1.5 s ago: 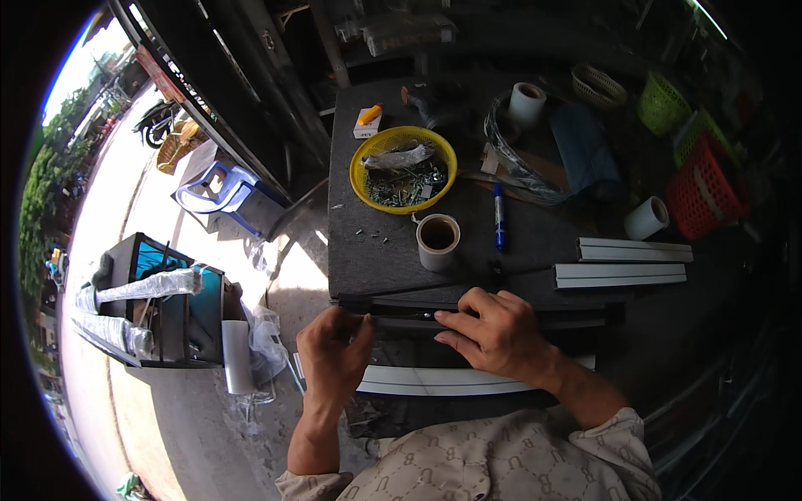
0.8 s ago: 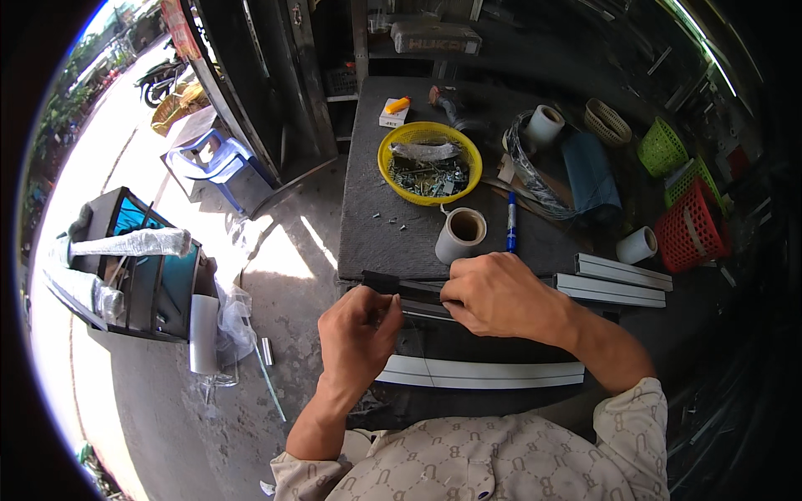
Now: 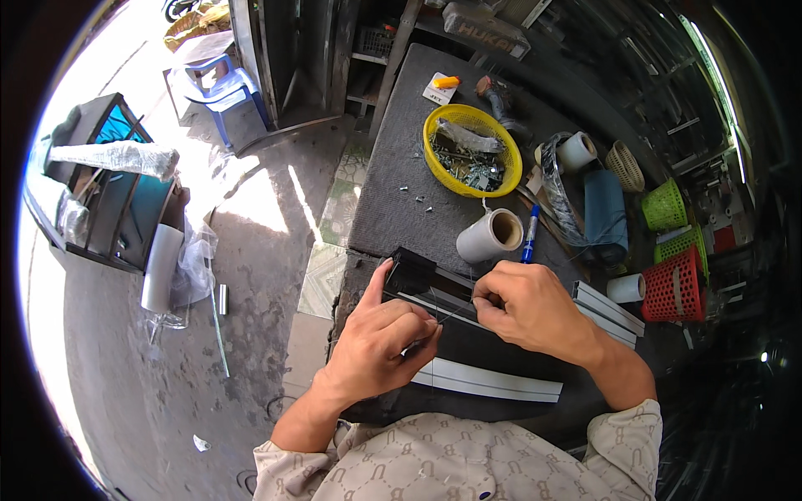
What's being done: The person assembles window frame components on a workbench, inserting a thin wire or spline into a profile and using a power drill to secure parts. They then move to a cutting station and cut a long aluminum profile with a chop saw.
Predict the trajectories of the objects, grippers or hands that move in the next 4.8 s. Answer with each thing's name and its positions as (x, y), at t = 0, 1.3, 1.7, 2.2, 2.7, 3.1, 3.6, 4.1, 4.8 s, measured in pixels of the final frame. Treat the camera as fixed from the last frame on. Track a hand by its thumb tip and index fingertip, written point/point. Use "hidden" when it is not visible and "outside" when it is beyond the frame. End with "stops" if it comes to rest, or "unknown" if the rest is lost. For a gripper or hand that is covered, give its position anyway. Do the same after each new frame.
green cordless drill: hidden hidden hidden (666, 273) (666, 273) (625, 256) (739, 260) (649, 306) (633, 299)
black window screen frame: (470, 301) (476, 313) (480, 314) (485, 317) (485, 317) (485, 317) (485, 317) (490, 315) (484, 317)
thin wire cord: (434, 369) (437, 350) (431, 355) (424, 360) (419, 364) (431, 362) (435, 350) (433, 337) (434, 331)
left hand: (434, 332)/(430, 336) (412, 289)/(396, 304) (395, 287)/(379, 302) (399, 284)/(374, 289) (368, 272)/(356, 286) (388, 279)/(375, 293) (399, 289)/(385, 299) (406, 299)/(392, 309) (409, 300)/(402, 298)
right hand: (484, 304)/(485, 296) (495, 318)/(484, 307) (489, 322)/(477, 312) (461, 316)/(466, 307) (640, 250)/(640, 242) (628, 271)/(628, 260) (732, 295)/(719, 293) (637, 378)/(629, 338) (636, 379)/(618, 316)

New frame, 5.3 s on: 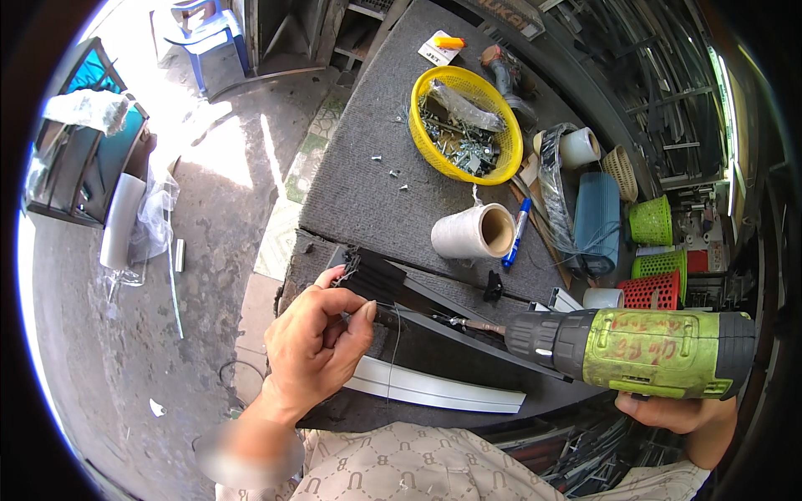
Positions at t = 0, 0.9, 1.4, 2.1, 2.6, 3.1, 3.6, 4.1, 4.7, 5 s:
green cordless drill: (648, 353) (642, 369) (639, 373) (647, 398) (596, 278) (573, 288) stops
black window screen frame: (449, 316) (449, 316) (446, 318) (473, 324) stops
thin wire cord: (396, 348) (396, 351) (395, 351) (397, 350) (415, 357) (378, 435) outside (378, 437) (376, 361) (406, 464)
left hand: (367, 307)/(357, 306) (367, 307)/(357, 306) (366, 306)/(358, 307) (362, 309)/(357, 310) (375, 296)/(352, 281) outside/(292, 491) outside outside/(349, 498) (254, 417)/(261, 407) (279, 343)/(284, 310)
right hand: (630, 418)/(605, 362) (617, 434)/(608, 364) (624, 419)/(611, 362) (627, 408)/(638, 363) (603, 313)/(620, 282) (587, 326)/(602, 298) (426, 438)/(439, 419) (370, 495)/(339, 479) (325, 458)/(310, 453) outside

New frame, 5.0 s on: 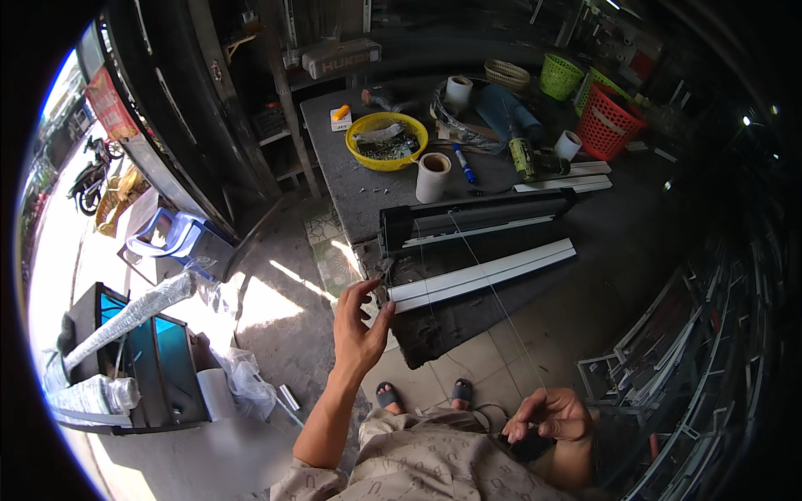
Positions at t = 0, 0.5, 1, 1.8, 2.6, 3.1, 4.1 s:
thin wire cord: (499, 301) (499, 300) (477, 307) (464, 266) stops
left hand: (386, 309)/(375, 289) (393, 312)/(388, 302) (403, 308)/(399, 298) (403, 308)/(399, 299) (400, 314)/(397, 302) (403, 308)/(401, 296) (222, 403)/(220, 401)
right hand: (542, 429)/(523, 412) (602, 388)/(582, 345) (558, 376)/(535, 338) (511, 289)/(504, 282) (493, 285)/(489, 273) (493, 288)/(487, 275) (510, 267)/(492, 280)

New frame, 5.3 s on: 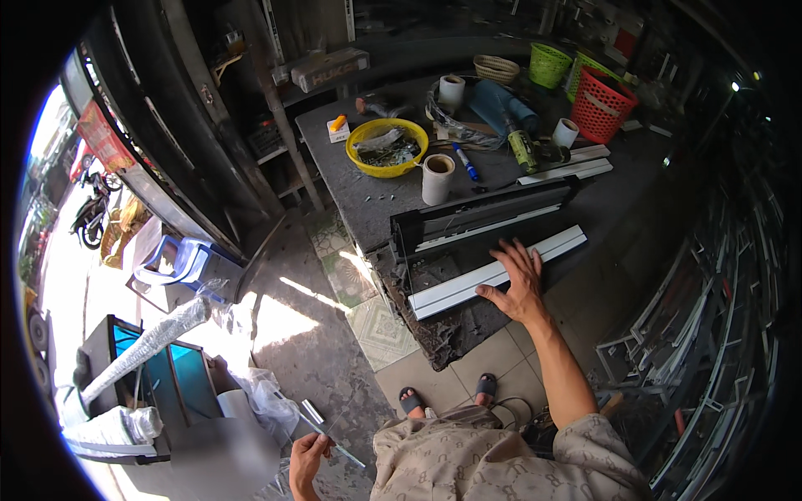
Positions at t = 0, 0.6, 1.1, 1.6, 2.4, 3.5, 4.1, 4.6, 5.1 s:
left hand: (325, 434)/(333, 444) (331, 447)/(338, 456) (322, 437)/(324, 443) (440, 374)/(432, 293) unknown
right hand: (474, 292)/(494, 253) (473, 291)/(494, 251) (478, 290)/(498, 250) (541, 279)/(546, 258) (667, 253)/(669, 248) (703, 181)/(702, 181) (703, 173)/(702, 176) (708, 160)/(708, 162) (718, 157)/(718, 159)

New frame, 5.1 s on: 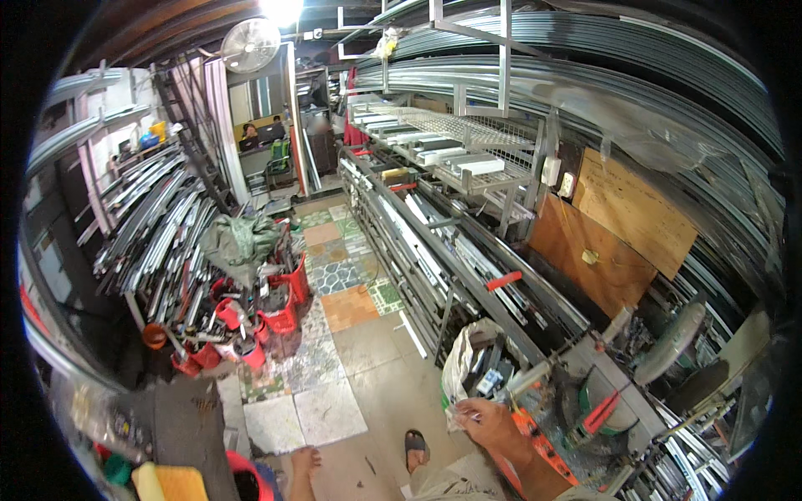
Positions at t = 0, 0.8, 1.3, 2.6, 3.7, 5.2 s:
left hand: (315, 452)/(319, 452) (318, 343)/(321, 347) (323, 255)/(325, 257) (368, 259)/(368, 264) (346, 273)/(345, 277) (314, 297)/(316, 302)
right hand: (457, 417)/(459, 406) (454, 174)/(456, 160) (463, 173)/(462, 167) (348, 313)/(354, 322) (371, 323)/(371, 329) (346, 268)/(349, 271)

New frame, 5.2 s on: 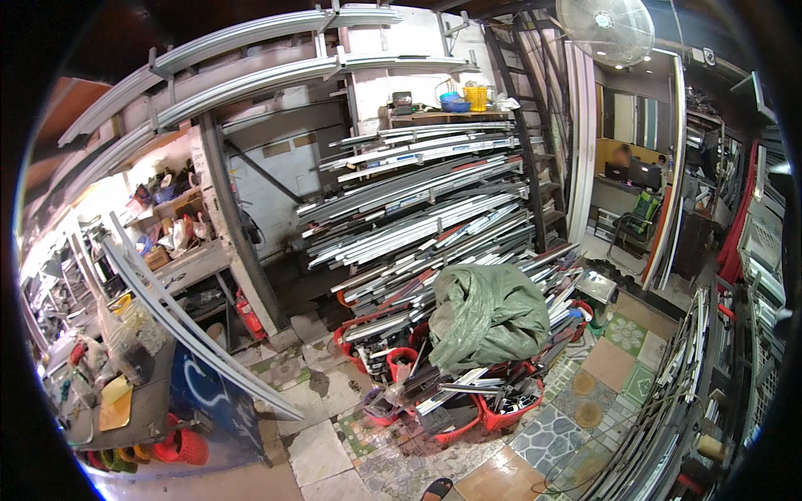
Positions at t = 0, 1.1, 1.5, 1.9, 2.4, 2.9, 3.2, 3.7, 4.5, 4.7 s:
long white aluminum profile: (182, 319) (182, 319) (182, 319) (182, 319) (182, 319) (182, 319) (182, 319) (170, 303) (173, 305) (181, 304)
left hand: (417, 489)/(411, 494) outside outside outside outside (314, 495)/(318, 500) outside (287, 493)/(294, 494) (336, 476)/(343, 474) (351, 486)/(360, 485)
right hand: outside outside outside outside outside (416, 470)/(419, 473) (312, 392)/(316, 390) (210, 342)/(211, 331) (204, 322)/(203, 314) (186, 336)/(183, 331)

